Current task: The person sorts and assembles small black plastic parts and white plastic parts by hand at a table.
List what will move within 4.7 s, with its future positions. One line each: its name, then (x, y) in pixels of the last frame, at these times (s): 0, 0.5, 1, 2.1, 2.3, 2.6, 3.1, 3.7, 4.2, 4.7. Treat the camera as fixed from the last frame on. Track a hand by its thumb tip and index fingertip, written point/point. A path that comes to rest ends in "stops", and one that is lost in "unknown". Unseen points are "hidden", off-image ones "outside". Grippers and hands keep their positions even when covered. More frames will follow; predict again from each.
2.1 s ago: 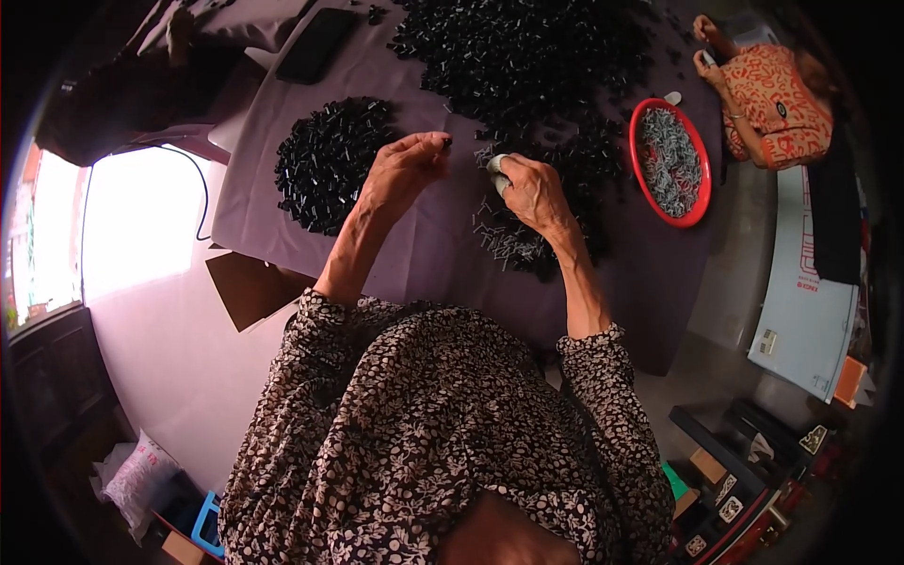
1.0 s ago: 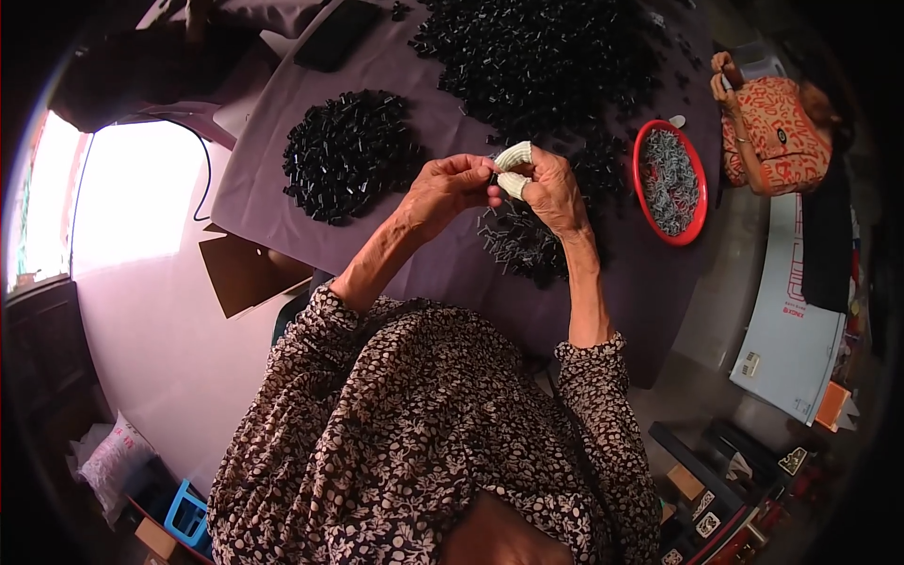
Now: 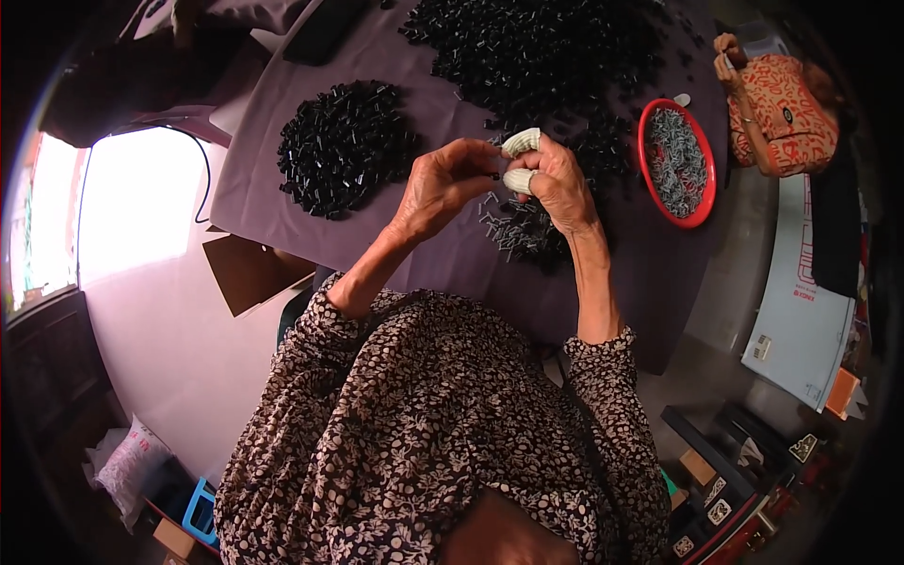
small black plastic part: (497, 175) (506, 215) (503, 196) (488, 188) (480, 178) (487, 165) (500, 156) (466, 139) (512, 153) (538, 157)
left hand: (491, 186)/(497, 154) (502, 218)/(501, 204) (497, 201)/(499, 188) (484, 194)/(484, 192) (477, 184)/(477, 183) (485, 172)/(484, 171) (497, 165)/(495, 163) (463, 147)/(462, 143) (507, 160)/(507, 155) (530, 169)/(529, 158)
right hand: (516, 176)/(504, 154) (518, 200)/(511, 180) (518, 190)/(514, 169) (539, 173)/(542, 163) (519, 168)/(523, 162) (521, 164)/(522, 164) (532, 152)/(530, 146) (499, 160)/(501, 152) (547, 155)/(542, 139) (561, 159)/(553, 142)

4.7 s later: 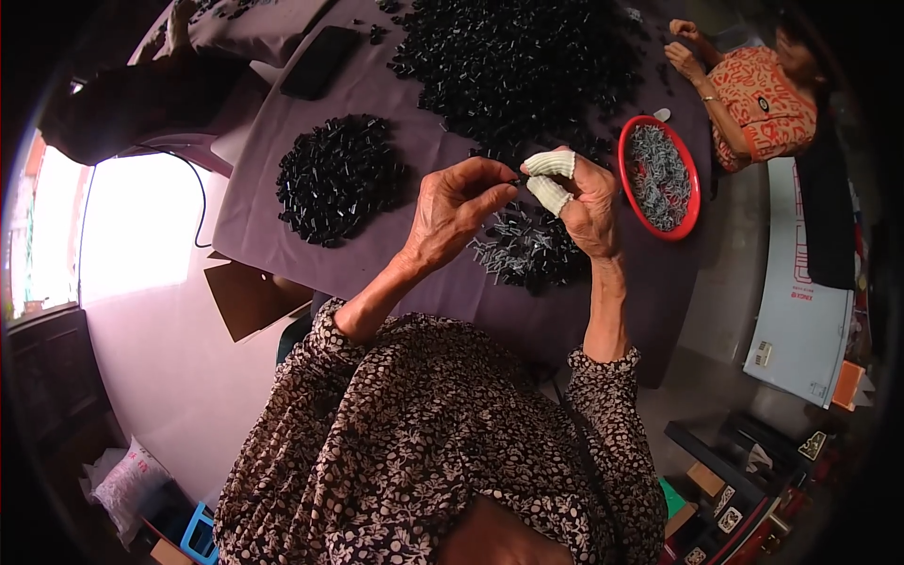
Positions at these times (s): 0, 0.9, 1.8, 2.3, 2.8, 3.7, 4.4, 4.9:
left hand: (509, 193)/(509, 183) (502, 175)/(502, 179) (496, 213)/(499, 218) (496, 232)/(499, 237) (501, 258)/(500, 265) (347, 177)/(342, 166) (476, 218)/(480, 209) (480, 220)/(479, 215)
right hand: (538, 181)/(529, 166) (515, 190)/(517, 161) (512, 227)/(512, 215) (498, 239)/(513, 236) (497, 261)/(515, 258) (526, 178)/(524, 170) (534, 176)/(536, 168) (513, 199)/(518, 193)

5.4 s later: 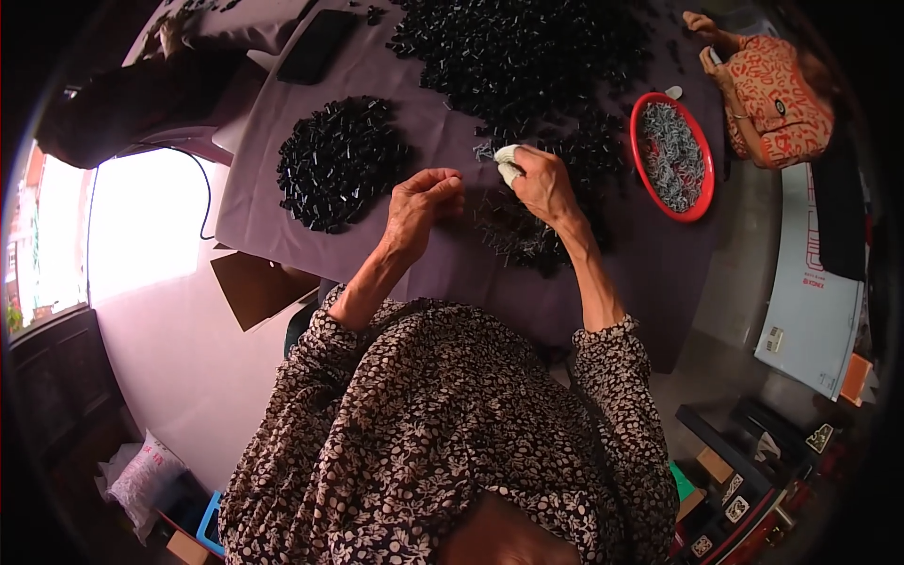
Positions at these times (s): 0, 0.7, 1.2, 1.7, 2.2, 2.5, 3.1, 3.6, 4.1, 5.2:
small black plastic part: hidden hidden (478, 165) (463, 162) (487, 155) (498, 160) (498, 169) (499, 168) (498, 168) (487, 184)
left hand: (454, 178)/(459, 177) (453, 179)/(457, 175) (475, 169)/(478, 165) (462, 165)/(463, 160) (477, 160)/(482, 153) (490, 163)/(497, 150) (490, 177)/(497, 165) (499, 174)/(501, 175) (494, 170)/(497, 167) (484, 194)/(483, 189)
right hand: (505, 166)/(501, 153) (499, 152)/(498, 148) (513, 159)/(508, 150) (502, 164)/(506, 164) (507, 160)/(501, 149) (509, 156)/(502, 138) (509, 165)/(502, 142) (506, 157)/(503, 147) (510, 166)/(508, 158) (540, 142)/(547, 137)

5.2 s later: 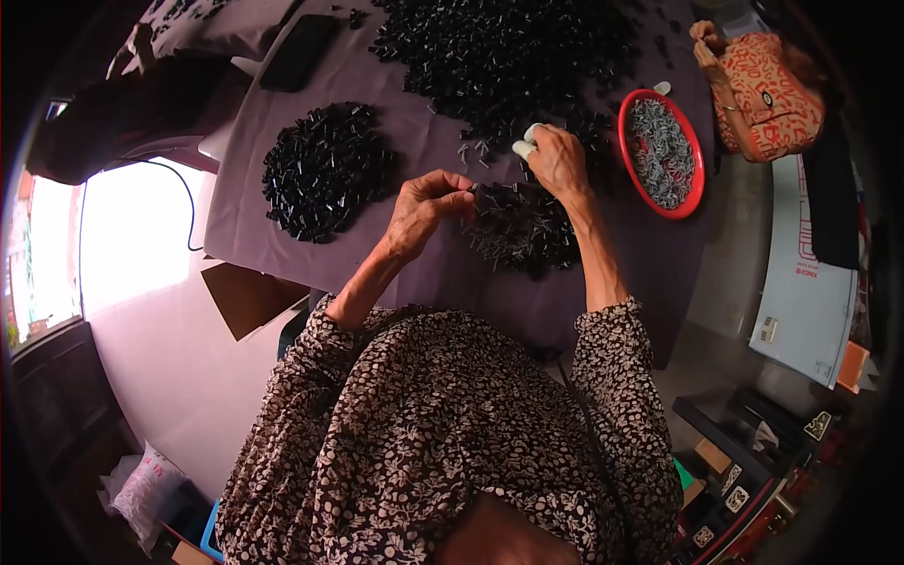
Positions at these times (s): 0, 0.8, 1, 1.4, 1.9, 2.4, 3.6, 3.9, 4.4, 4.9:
small black plastic part: (473, 188) (516, 169) (518, 167) (515, 165) (510, 166) (519, 164) (514, 163) (510, 163) (507, 163) (500, 164)
small black plastic cap: hidden hidden hidden (523, 159) (517, 161) (527, 155) (517, 156) (514, 158) (511, 158) (504, 161)
left hand: (471, 198)/(470, 193) (512, 175)/(513, 169) (515, 174)/(515, 169) (510, 172)/(511, 165) (507, 173)/(509, 166) (511, 174)/(512, 163) (506, 173)/(507, 163) (504, 174)/(505, 165) (501, 171)/(500, 162) (498, 171)/(498, 168)
right hand: (527, 142)/(534, 137) (550, 143)/(532, 146) (554, 148)/(541, 144) (534, 161)/(532, 143) (530, 170)/(523, 150) (547, 159)/(531, 143) (528, 160)/(525, 141) (523, 160)/(521, 144) (522, 160)/(519, 145) (513, 168)/(511, 147)

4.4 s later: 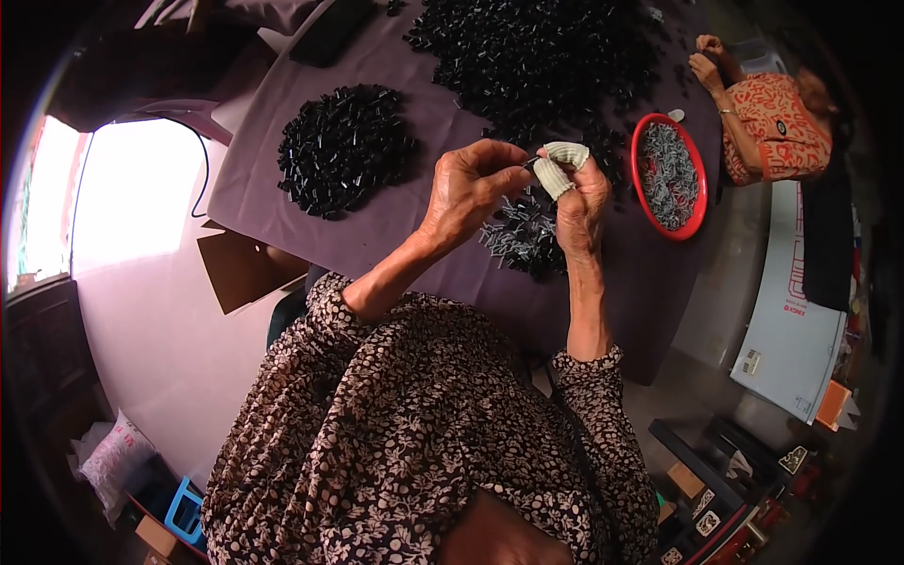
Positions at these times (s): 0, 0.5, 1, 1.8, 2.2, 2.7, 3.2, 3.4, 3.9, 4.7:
small black plastic part: hidden hidden hidden hidden hidden hidden hidden hidden (486, 196) (476, 176)
left hand: (524, 172)/(522, 164) (520, 171)/(520, 169) (510, 172)/(513, 178) (501, 178)/(506, 190) (506, 210)/(504, 217) (501, 224)/(500, 228) (353, 147)/(346, 135) (385, 151)/(381, 136) (482, 202)/(488, 196) (475, 183)/(480, 175)
right hand: (544, 165)/(544, 150) (535, 170)/(534, 151) (530, 193)/(526, 171) (506, 198)/(518, 185) (506, 218)/(518, 213) (502, 231)/(516, 222) (522, 156)/(524, 151) (522, 159)/(526, 153) (508, 198)/(505, 191) (507, 178)/(504, 167)

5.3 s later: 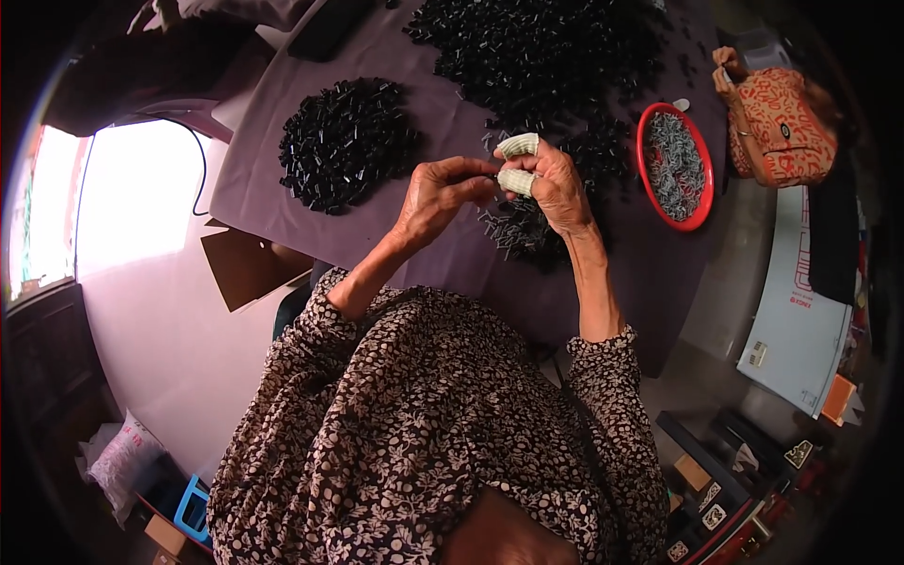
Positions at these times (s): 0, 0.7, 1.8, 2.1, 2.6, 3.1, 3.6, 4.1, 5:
small black plastic part: (496, 178) (494, 198) (499, 155) (489, 159) (509, 166) (517, 168) (515, 165) (510, 159) (506, 160)
left hand: (489, 184)/(494, 172) (488, 208)/(493, 200) (495, 163)/(498, 158) (486, 164)/(488, 162) (507, 172)/(510, 164) (510, 174)/(514, 164) (506, 174)/(508, 162) (506, 169)/(508, 160) (495, 155)/(503, 161)
right hand: (506, 176)/(498, 153) (510, 193)/(501, 179) (534, 155)/(528, 143) (524, 156)/(525, 147) (530, 172)/(527, 155) (539, 174)/(532, 153) (546, 170)/(528, 148) (529, 159)/(521, 145) (508, 172)/(518, 160)

